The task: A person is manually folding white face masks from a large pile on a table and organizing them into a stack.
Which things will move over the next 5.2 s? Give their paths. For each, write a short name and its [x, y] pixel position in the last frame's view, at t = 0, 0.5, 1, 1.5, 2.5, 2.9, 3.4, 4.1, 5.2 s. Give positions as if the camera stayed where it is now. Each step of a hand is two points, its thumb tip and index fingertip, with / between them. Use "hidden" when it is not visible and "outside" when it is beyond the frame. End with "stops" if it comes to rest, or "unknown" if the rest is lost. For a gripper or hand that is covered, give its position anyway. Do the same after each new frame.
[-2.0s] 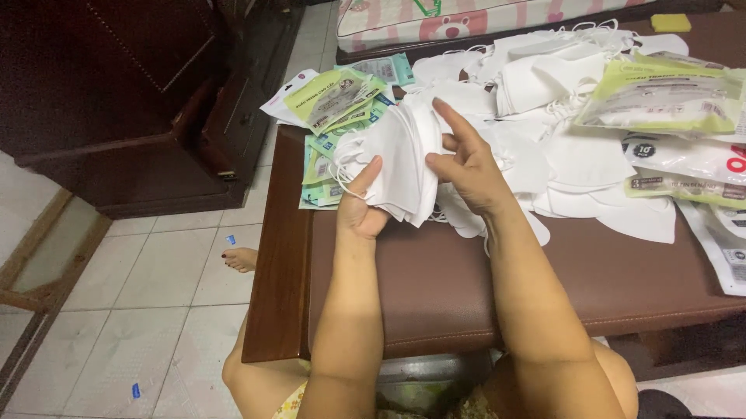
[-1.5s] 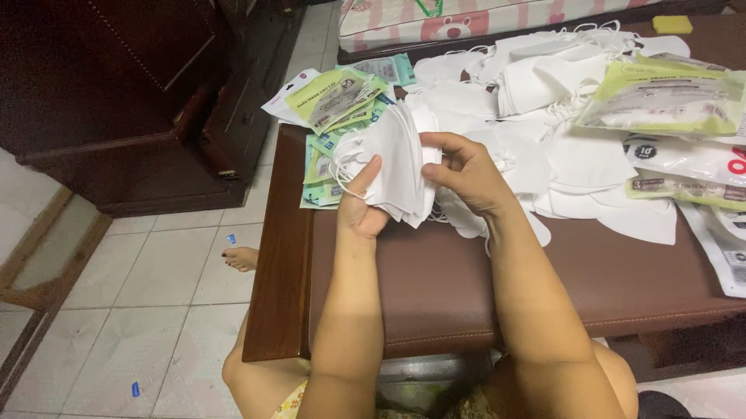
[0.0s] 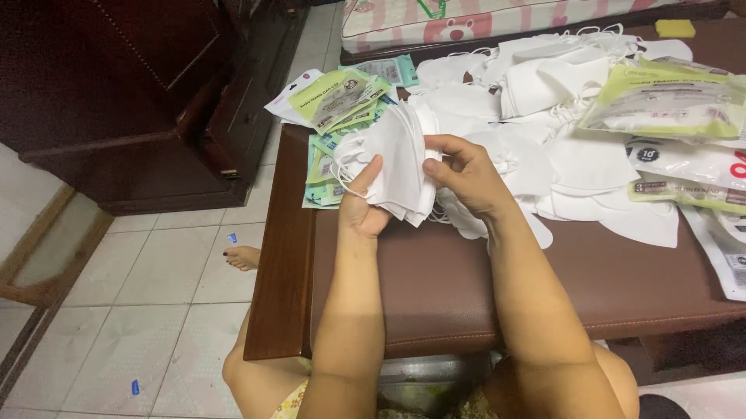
stack of white face masks: [394, 161] [393, 162] [395, 162] [398, 165] [397, 164] [397, 165] [400, 167] [463, 129] [407, 190]
left hand: [376, 151]/[389, 139] [378, 153]/[388, 141] [380, 152]/[389, 139] [387, 158]/[387, 140] [382, 156]/[390, 142] [390, 158]/[386, 137] [397, 159]/[388, 138] [416, 177]/[403, 162] [399, 217]/[399, 194]
right hand: [422, 162]/[420, 142] [424, 160]/[422, 138] [425, 159]/[422, 142] [434, 141]/[427, 146] [419, 164]/[426, 119] [433, 145]/[424, 138] [438, 146]/[447, 115] [507, 123]/[517, 96] [425, 209]/[419, 186]

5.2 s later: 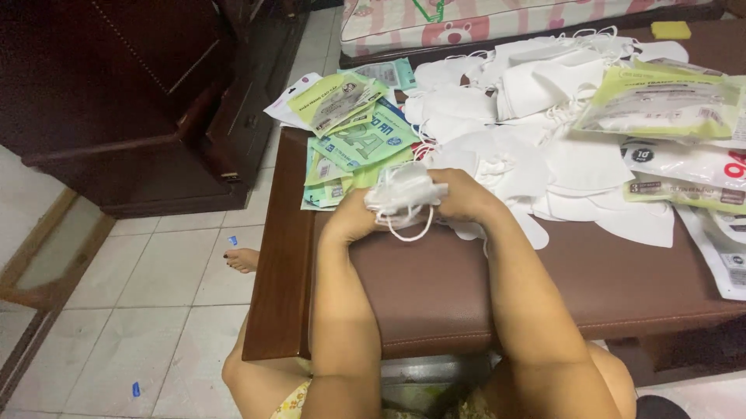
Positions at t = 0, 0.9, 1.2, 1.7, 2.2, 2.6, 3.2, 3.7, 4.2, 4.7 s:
stack of white face masks: [406, 192] [405, 156] [460, 141] [461, 143] [462, 143] [467, 138] [464, 141] [469, 143] [479, 137] [395, 196]
light green mask pouch: [340, 190] [340, 190] [340, 190] [340, 190] [374, 180] [369, 168] [367, 195] [360, 186] [378, 232] [356, 226]
left hand: [398, 219]/[398, 196] [415, 178]/[393, 160] [338, 165]/[334, 160] [347, 178]/[337, 162] [356, 183]/[315, 157] [307, 180]/[311, 174] [415, 246]/[394, 211] [382, 194]/[382, 188] [426, 237]/[418, 219] [393, 196]/[386, 192]
right hand: [424, 212]/[417, 188] [397, 166]/[410, 146] [449, 133]/[468, 115] [454, 140]/[472, 117] [459, 140]/[478, 117] [465, 138]/[482, 116] [464, 146]/[478, 127] [467, 146]/[479, 127] [479, 145]/[490, 126] [402, 198]/[396, 170]

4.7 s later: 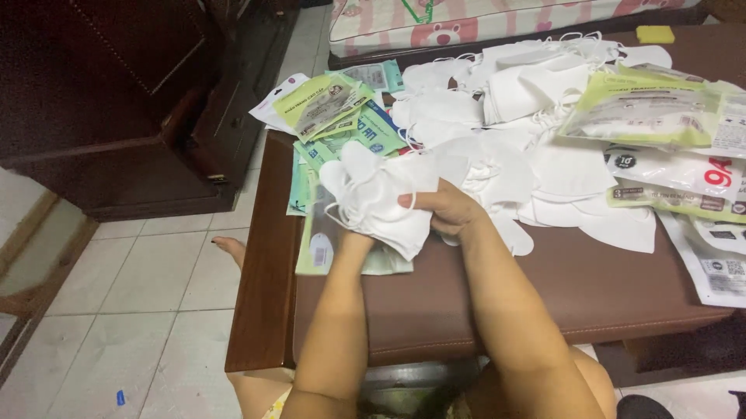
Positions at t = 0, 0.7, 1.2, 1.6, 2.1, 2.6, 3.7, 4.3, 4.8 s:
stack of white face masks: [385, 200] [399, 205] [409, 210] [378, 210] [391, 192] [399, 197] [390, 208] [382, 218] [387, 222]
light green mask pouch: [344, 233] [333, 208] [334, 205] [331, 222] [323, 194] [335, 184] [316, 205] [335, 192] [331, 200]
left hand: [383, 199]/[376, 195] [363, 180]/[361, 170] [356, 190]/[351, 175] [368, 188]/[357, 179] [353, 179]/[351, 167] [370, 180]/[368, 167] [347, 176]/[342, 161] [372, 179]/[372, 170] [369, 181]/[367, 173]
right hand: [392, 202]/[386, 173] [406, 198]/[399, 185] [414, 208]/[407, 185] [391, 203]/[385, 178] [397, 185]/[400, 161] [376, 194]/[406, 169] [383, 195]/[386, 179] [371, 202]/[365, 189] [377, 210]/[367, 196]

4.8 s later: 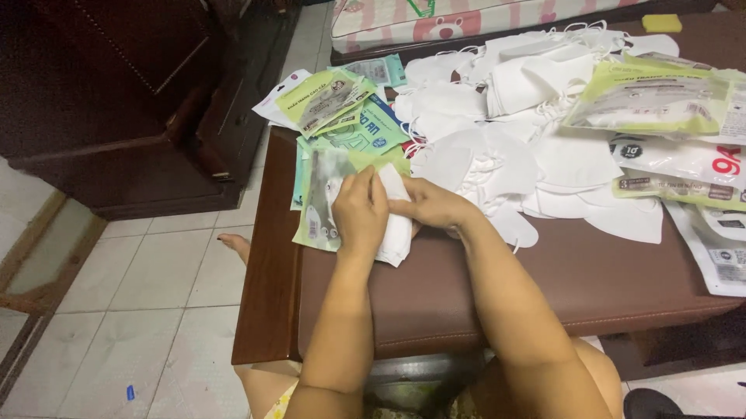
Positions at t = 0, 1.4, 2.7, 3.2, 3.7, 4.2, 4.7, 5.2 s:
stack of white face masks: [392, 219] [396, 126] [411, 215] [406, 201] [396, 198] [434, 134] hidden hidden
light green mask pouch: [336, 198] [403, 126] [394, 197] [397, 181] [386, 174] [421, 114] [740, 90] [703, 126]
left hand: [374, 179]/[371, 170] [437, 233]/[423, 238] [305, 166]/[355, 138] [367, 162]/[358, 149] [371, 177]/[360, 163] [335, 163]/[347, 159] [355, 173]/[362, 170] [350, 179]/[358, 174]
right hand: [382, 207]/[372, 194] [412, 157]/[417, 140] [422, 162]/[425, 155] [419, 187]/[422, 165] [410, 190]/[413, 171] [452, 152]/[460, 145] [743, 92]/outside [511, 125]/[510, 95]

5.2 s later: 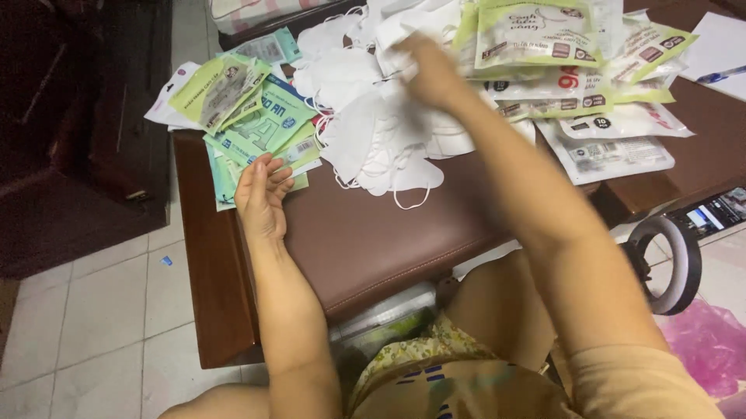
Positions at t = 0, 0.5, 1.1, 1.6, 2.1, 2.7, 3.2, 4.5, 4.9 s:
small stack of white face masks: hidden [353, 137] [309, 163] [295, 172] [299, 181] [298, 174] [298, 175] [301, 183] [305, 182]
white face mask: hidden hidden hidden [348, 125] [305, 141] [295, 166] [296, 169] hidden hidden
white face mask: hidden hidden hidden hidden hidden [347, 133] [324, 109] [297, 179] hidden
white face mask: hidden hidden hidden hidden hidden hidden hidden [314, 126] [304, 173]
left hand: [261, 164]/[270, 157] [262, 163]/[270, 157] [293, 166]/[277, 149] [270, 177]/[235, 146] [262, 170]/[240, 149] [277, 184]/[287, 166] [270, 174]/[271, 161] [253, 155]/[275, 157] [282, 168]/[280, 160]
right hand: [401, 78]/[393, 48] [380, 134]/[361, 127] [340, 103]/[336, 100] [368, 118]/[365, 111] [329, 131]/[327, 120] [362, 137]/[366, 115] [353, 117]/[354, 106] [344, 131]/[342, 122] [361, 129]/[358, 113]

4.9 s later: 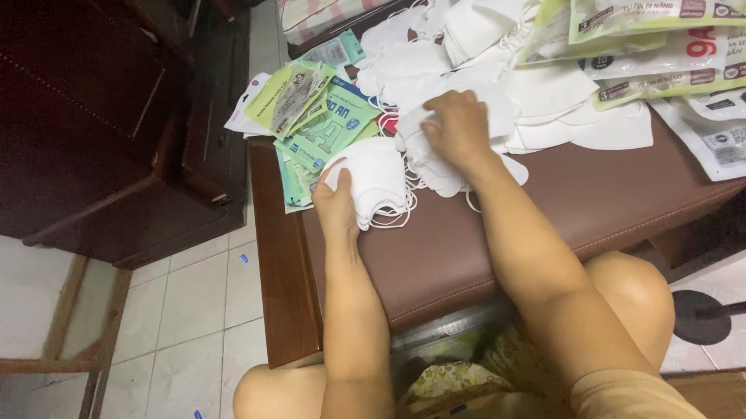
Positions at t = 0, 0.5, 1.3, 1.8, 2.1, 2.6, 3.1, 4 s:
white face mask: [422, 130] [422, 130] [427, 192] [439, 214] [437, 220] [376, 175] [358, 171] hidden
white face mask: hidden hidden hidden hidden hidden hidden [419, 133] [364, 168]
left hand: [348, 168]/[345, 160] [344, 177]/[345, 161] [351, 155]/[354, 158] [338, 176]/[337, 163] [336, 176]/[334, 162] [326, 150]/[349, 150] [338, 176]/[309, 152] [341, 161]/[339, 161]
right hand: [429, 125]/[425, 107] [442, 115]/[438, 102] [398, 172]/[400, 137] [414, 168]/[414, 165] [420, 203]/[412, 193] [393, 146]/[392, 137] [438, 136]/[451, 102] [377, 170]/[378, 138]

